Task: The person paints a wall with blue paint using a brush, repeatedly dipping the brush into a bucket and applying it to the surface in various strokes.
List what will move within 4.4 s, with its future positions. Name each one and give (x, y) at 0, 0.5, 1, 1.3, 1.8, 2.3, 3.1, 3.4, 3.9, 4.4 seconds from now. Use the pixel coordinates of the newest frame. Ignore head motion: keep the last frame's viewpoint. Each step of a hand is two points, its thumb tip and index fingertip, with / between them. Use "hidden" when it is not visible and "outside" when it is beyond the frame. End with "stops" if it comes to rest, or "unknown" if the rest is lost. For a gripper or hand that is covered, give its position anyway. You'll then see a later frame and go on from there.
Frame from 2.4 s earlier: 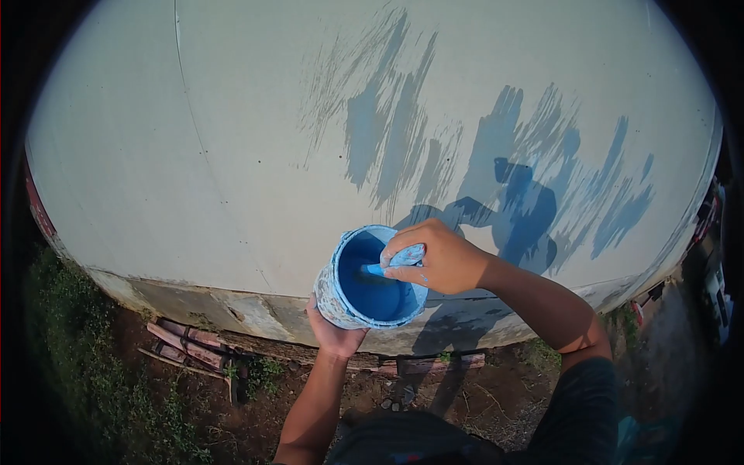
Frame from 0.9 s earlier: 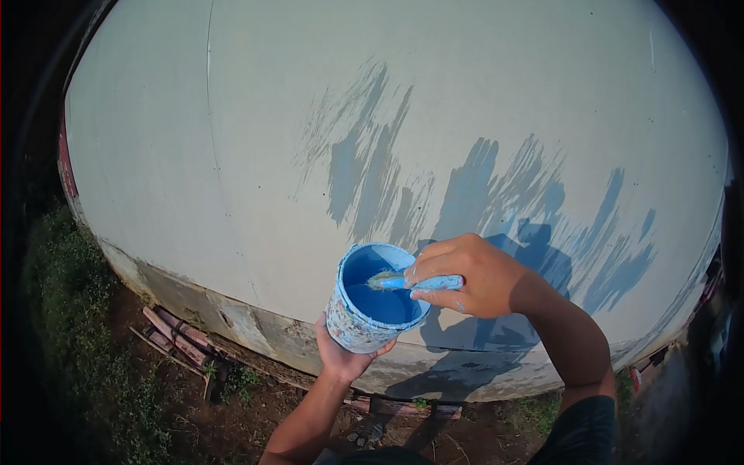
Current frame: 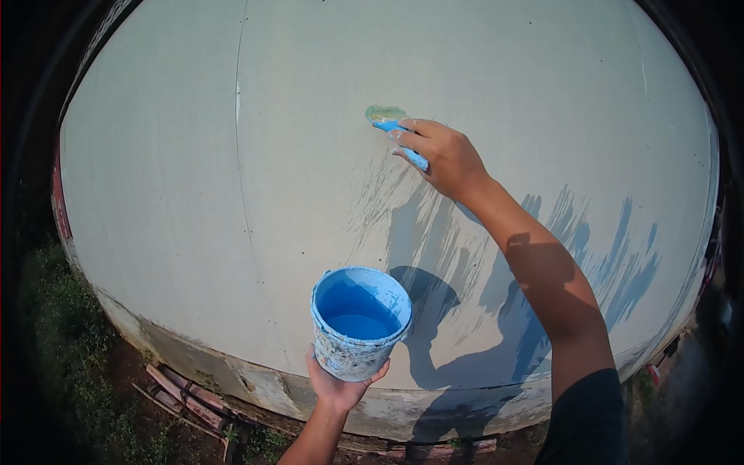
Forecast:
paint-splattered bucket: (358, 322) (331, 329) (332, 338) (335, 337) (314, 340) (302, 351) (282, 368) (282, 373) (317, 381) (374, 404)
blue-handled paintbrush: (396, 134) (365, 200) (392, 188) (379, 202) (377, 221) (379, 136) (298, 176) (324, 219) (321, 368) (399, 415)
left hand: (315, 341)/(357, 324) (284, 341)/(324, 328) (288, 347)/(330, 336) (289, 348)/(330, 337) (272, 352)/(310, 339) unknown
right hand: (403, 152)/(394, 140) (370, 212)/(367, 202) (396, 211)/(389, 201) (382, 213)/(384, 204) (387, 249)/(374, 234) (382, 169)/(371, 155) (309, 197)/(307, 193) (332, 243)/(330, 242) (329, 389)/(322, 372) (393, 427)/(396, 414)

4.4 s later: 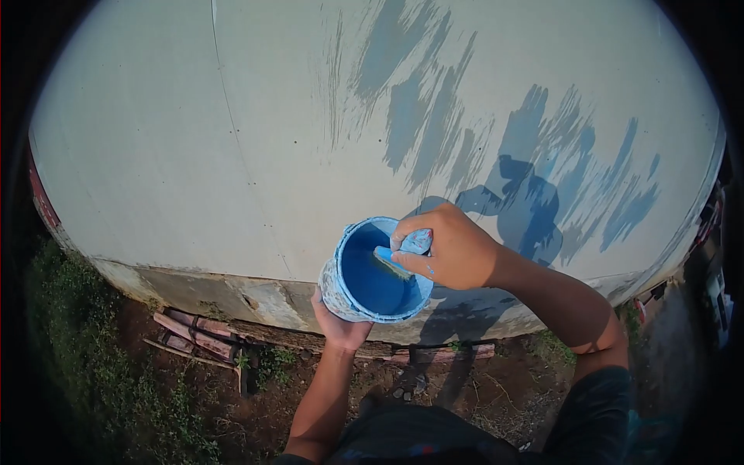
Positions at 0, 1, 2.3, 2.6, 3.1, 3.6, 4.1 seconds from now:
paint-splattered bucket: (374, 271) (476, 297) (544, 202) (544, 185) (517, 197) (519, 188) (502, 195)
blue-handled paintbrush: (401, 252) (561, 303) (641, 193) (636, 84) (584, 97) (628, 59) (594, 100)
left hand: (316, 283)/(350, 261) (424, 317)/(461, 295) (504, 221)/(540, 203) (504, 201)/(540, 185) (483, 226)/(515, 199) (493, 226)/(519, 192) (483, 228)/(506, 197)
right hand: (396, 265)/(398, 254) (568, 315)/(568, 300) (642, 216)/(645, 203) (634, 101)/(634, 90) (587, 117)/(585, 104) (626, 73)/(628, 67) (598, 110)/(595, 101)

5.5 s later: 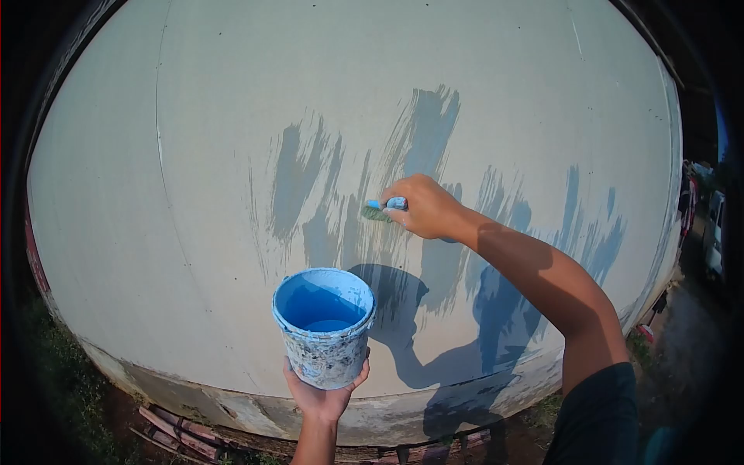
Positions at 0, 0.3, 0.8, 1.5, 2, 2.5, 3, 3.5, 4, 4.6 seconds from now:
paint-splattered bucket: (324, 327) (326, 329) (328, 333) (340, 334) (351, 328) (392, 339) (421, 354) (426, 357) (439, 352) (417, 295)
blue-handled paintbrush: (381, 207) (375, 153) (419, 143) (395, 154) (393, 243) (419, 307) (442, 331) (464, 322) (484, 319) (460, 242)
left hand: (287, 352)/(331, 328) (289, 356)/(333, 331) (290, 358)/(330, 335) (310, 359)/(347, 334) (316, 351)/(355, 329) (347, 356)/(380, 337) (369, 366)/(399, 348) (376, 378)/(409, 357) (390, 374)/(424, 354) (371, 315)/(417, 295)
right hand: (392, 214)/(385, 207) (385, 173)/(381, 169) (426, 152)/(421, 142) (402, 159)/(397, 155) (404, 254)/(400, 247) (427, 313)/(422, 307) (440, 335)/(441, 332) (469, 332)/(465, 323) (494, 335)/(490, 324) (472, 262)/(466, 249)

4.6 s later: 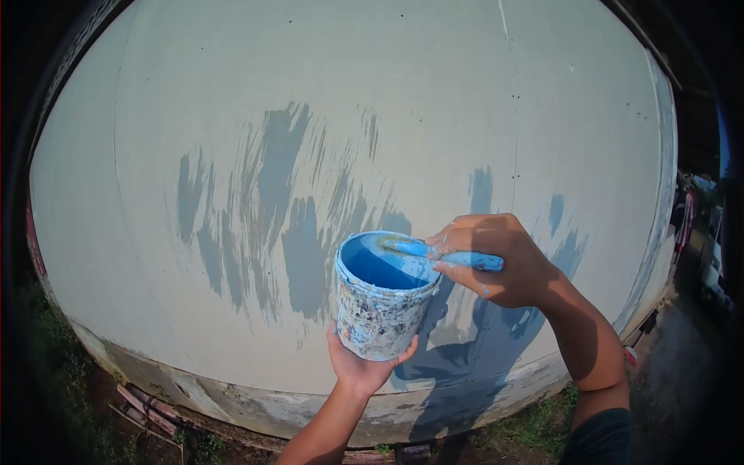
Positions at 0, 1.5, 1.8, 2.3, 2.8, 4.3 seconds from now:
paint-splattered bucket: (384, 295) (347, 268) (349, 263) (352, 266) (358, 265) (349, 273)
blue-handled paintbrush: (432, 252) (425, 163) (441, 194) (420, 245) (464, 134) (427, 180)
left hand: (335, 314)/(383, 295) (312, 299)/(353, 271) (317, 295)/(353, 267) (321, 296)/(361, 270) (323, 292)/(361, 271) (321, 298)/(358, 278)
right hand: (444, 274)/(439, 260) (433, 179)/(424, 167) (448, 200)/(443, 194) (432, 251)/(428, 245) (465, 155)/(462, 142) (431, 194)/(430, 191)

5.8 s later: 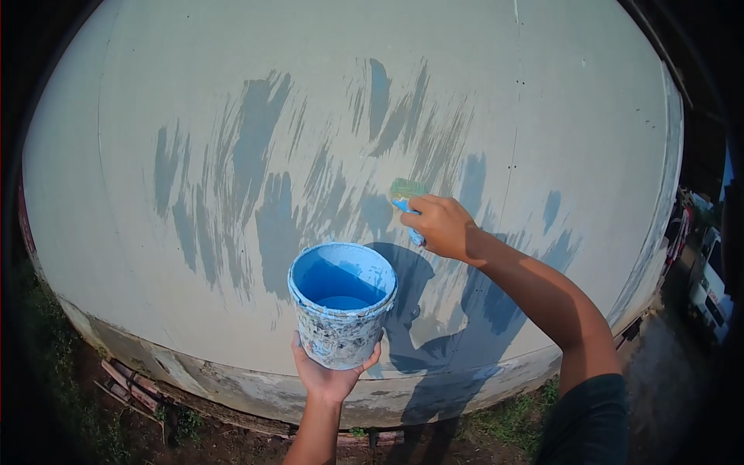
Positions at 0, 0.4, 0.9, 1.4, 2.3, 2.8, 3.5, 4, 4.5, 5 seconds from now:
paint-splattered bucket: (341, 305) (343, 307) (347, 309) (361, 322) (370, 346) (394, 342) (466, 318) (501, 293) (511, 279) (497, 255)
blue-handled paintbrush: (408, 208) (415, 125) (382, 209) (379, 296) (385, 335) (415, 336) (533, 293) (573, 266) (581, 250) (557, 216)
right hand: (417, 232)/(409, 222) (418, 144)/(413, 132) (384, 222)/(379, 209) (378, 312)/(376, 295) (381, 345)/(385, 334) (412, 347)/(413, 334) (537, 306)/(536, 295) (576, 281)/(576, 269) (584, 261)/(579, 251) (560, 223)/(554, 215)

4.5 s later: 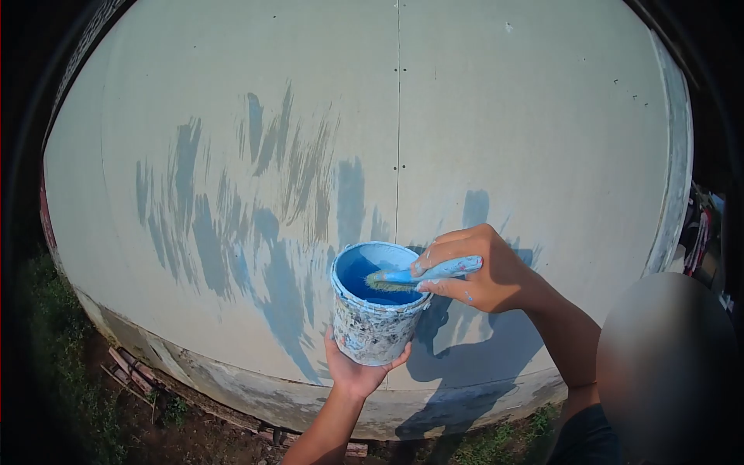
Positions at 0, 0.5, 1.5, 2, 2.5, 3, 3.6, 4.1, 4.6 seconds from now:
paint-splattered bucket: (378, 302) (365, 272) (337, 291) (326, 310) (318, 320) (305, 327) (308, 339) (345, 344) (361, 337)
blue-handled paintbrush: (418, 273) (378, 223) (380, 120) (366, 229) (360, 252) (360, 284) (425, 214) (459, 146) (426, 179)
left hand: (331, 320)/(377, 303) (316, 292)/(359, 275) (289, 306)/(333, 293) (281, 325)/(324, 313) (274, 331)/(319, 320) (267, 342)/(309, 331) (271, 354)/(318, 340) (312, 364)/(361, 346) (324, 361)/(372, 337)
right hand: (425, 291)/(416, 275) (378, 233)/(380, 222) (385, 123)/(385, 119) (373, 241)/(365, 229) (365, 264)/(360, 254) (368, 304)/(356, 294) (426, 238)/(420, 226) (463, 170)/(459, 165) (434, 183)/(424, 177)

